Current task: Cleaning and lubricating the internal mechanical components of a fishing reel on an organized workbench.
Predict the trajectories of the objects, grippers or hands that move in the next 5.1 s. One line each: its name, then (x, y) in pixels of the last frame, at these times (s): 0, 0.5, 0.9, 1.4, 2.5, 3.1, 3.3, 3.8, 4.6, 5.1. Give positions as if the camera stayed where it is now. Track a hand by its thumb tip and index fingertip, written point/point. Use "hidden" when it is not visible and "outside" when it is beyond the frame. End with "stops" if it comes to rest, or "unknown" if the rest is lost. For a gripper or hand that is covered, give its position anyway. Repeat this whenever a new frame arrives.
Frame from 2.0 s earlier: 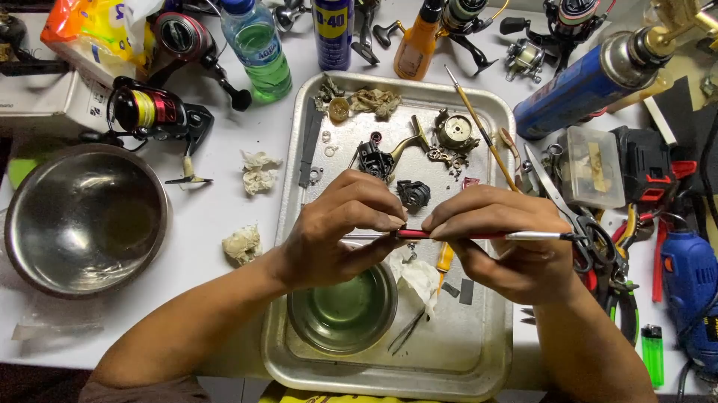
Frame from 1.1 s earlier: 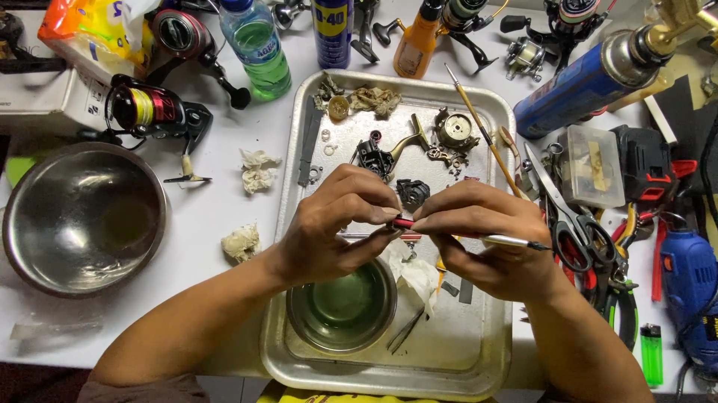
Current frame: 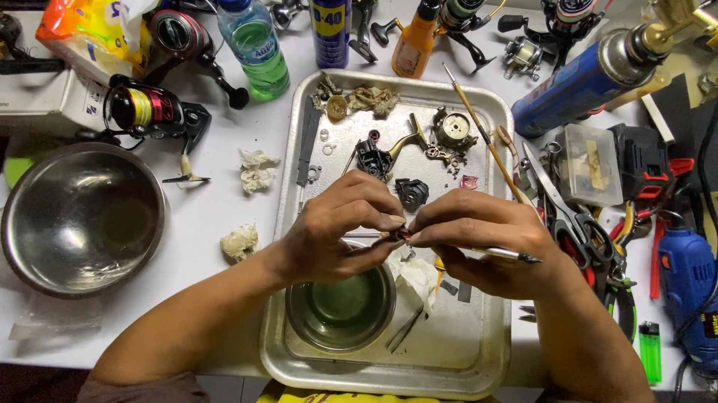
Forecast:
red-handled paintbrush: (473, 247) (469, 245) (470, 238) (466, 225) (460, 216) (461, 219) (461, 221) (470, 219) (461, 223) (482, 210)
small metal bearing: (402, 233) (398, 233) (396, 229) (396, 224) hidden hidden hidden hidden hidden (390, 218)
left hand: (403, 242)/(394, 227) (402, 243)/(393, 230) (400, 240)/(389, 228) (401, 234)/(388, 223) (396, 227)/(388, 215) (397, 228)/(386, 219) (397, 230)/(389, 221) (397, 227)/(386, 219) (399, 234)/(390, 222) (395, 229)/(389, 213)
right hand: (432, 246)/(413, 241) (426, 247)/(409, 240) (431, 238)/(414, 235) (425, 229)/(410, 223) (422, 222)/(407, 215) (424, 225)/(407, 217) (423, 228)/(406, 219) (432, 228)/(419, 216) (422, 232)/(403, 221) (455, 222)/(438, 211)

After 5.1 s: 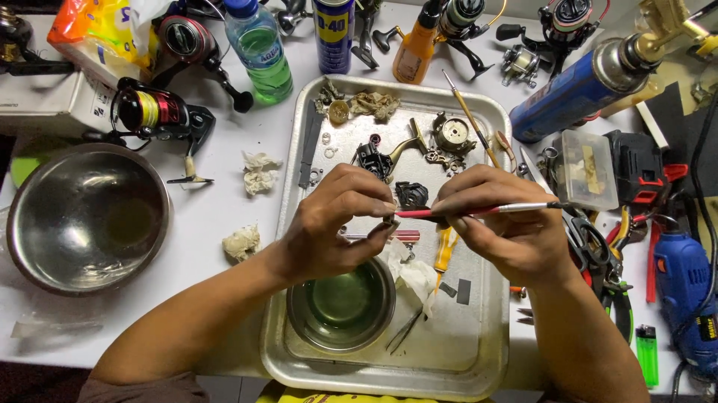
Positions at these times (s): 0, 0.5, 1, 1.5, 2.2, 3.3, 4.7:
red-handled paintbrush: (480, 209) (469, 211) (466, 201) (459, 197) (462, 193) (469, 211) (479, 219)
left hand: (395, 229)/(390, 212) (401, 239)/(410, 221) (402, 220)/(403, 204) (399, 209)/(404, 201) (401, 214)/(404, 206) (406, 220)/(412, 203) (410, 228)/(407, 230)
right hand: (454, 221)/(437, 210) (443, 223)/(425, 214) (435, 211)/(422, 201) (421, 217)/(417, 184) (418, 210)/(416, 195) (418, 213)/(418, 204) (425, 225)/(426, 215)

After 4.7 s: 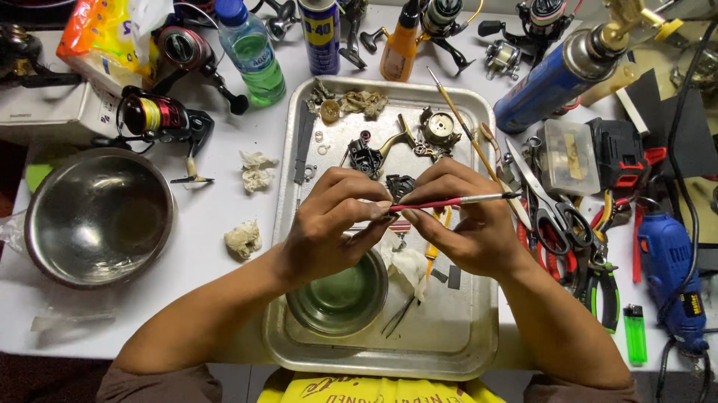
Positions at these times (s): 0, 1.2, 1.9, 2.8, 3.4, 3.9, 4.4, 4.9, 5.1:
right hand: (405, 209)/(406, 200) (414, 196)/(411, 187) (404, 201)/(401, 191) stops

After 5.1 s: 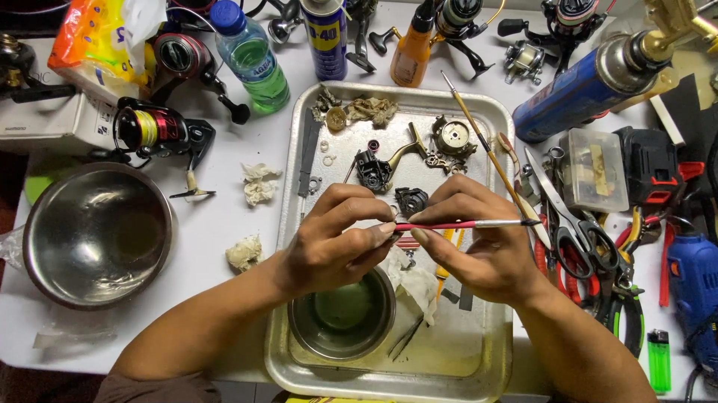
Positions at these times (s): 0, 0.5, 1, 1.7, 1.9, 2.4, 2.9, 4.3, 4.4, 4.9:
red-handled paintbrush: (467, 225) (457, 219) (458, 222) (466, 216) (459, 218) (534, 200) (515, 244) (451, 262) (460, 260) (465, 251)
left hand: (395, 232)/(393, 237) (395, 234)/(392, 238) (393, 235)/(393, 240) (392, 231)/(393, 236) (393, 231)/(392, 237) (394, 236)/(386, 226) (393, 247)/(382, 240) (397, 249)/(384, 237) (393, 242)/(378, 232) (393, 230)/(379, 222)
right hand: (414, 231)/(414, 222) (402, 228)/(405, 221) (400, 228)/(405, 223) (412, 224)/(414, 217) (406, 227)/(407, 221) (476, 204)/(481, 197) (458, 246)/(459, 232) (401, 248)/(402, 238) (413, 248)/(410, 233) (416, 243)/(419, 229)

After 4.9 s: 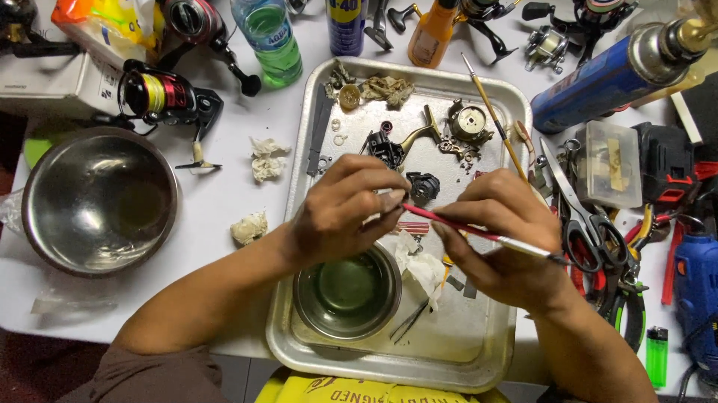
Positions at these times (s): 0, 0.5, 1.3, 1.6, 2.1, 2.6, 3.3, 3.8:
red-handled paintbrush: (485, 234) (501, 202) (465, 213) (458, 235) (445, 276) stops
small metal bearing: (403, 201) (377, 240) (347, 286) (350, 286) (355, 287) hidden hidden hidden
left hand: (409, 210)/(395, 201) (350, 280)/(354, 275) (337, 287)/(328, 285) (347, 280)/(341, 286) (349, 292)/(350, 286) (351, 289)/(344, 281) (355, 288)/(362, 278) (348, 281)/(348, 281)
right hand: (434, 224)/(438, 209) (467, 236)/(475, 229) (475, 253)/(476, 238) (471, 264)/(480, 257) (462, 253)/(468, 249) (472, 274)/(476, 254) (466, 275)/(469, 241) (480, 243)/(481, 241)

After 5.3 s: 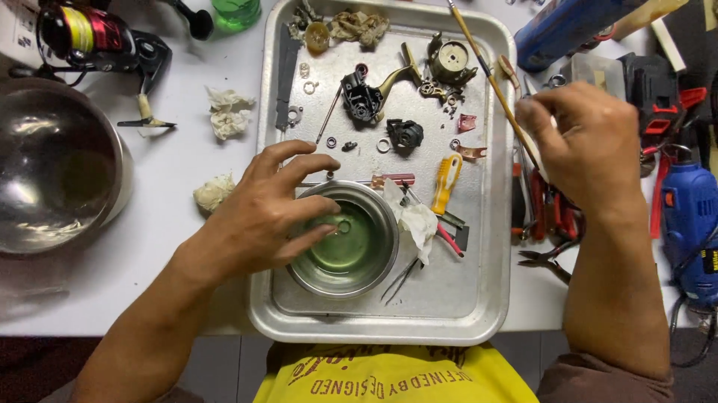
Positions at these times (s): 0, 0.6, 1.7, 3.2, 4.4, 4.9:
pink toothbrush: (515, 82) (519, 87) (408, 217) (384, 230) (417, 229) (405, 229)
left hand: (335, 233)/(328, 214) (335, 233)/(336, 211) (337, 308)/(344, 239) (335, 310)/(332, 239) (352, 239)/(342, 234) (335, 240)/(345, 216)
right hand: (518, 101)/(529, 104) (521, 94)/(528, 91) (425, 233)/(421, 217) (400, 240)/(394, 232) (428, 242)/(432, 230) (420, 234)/(415, 224)

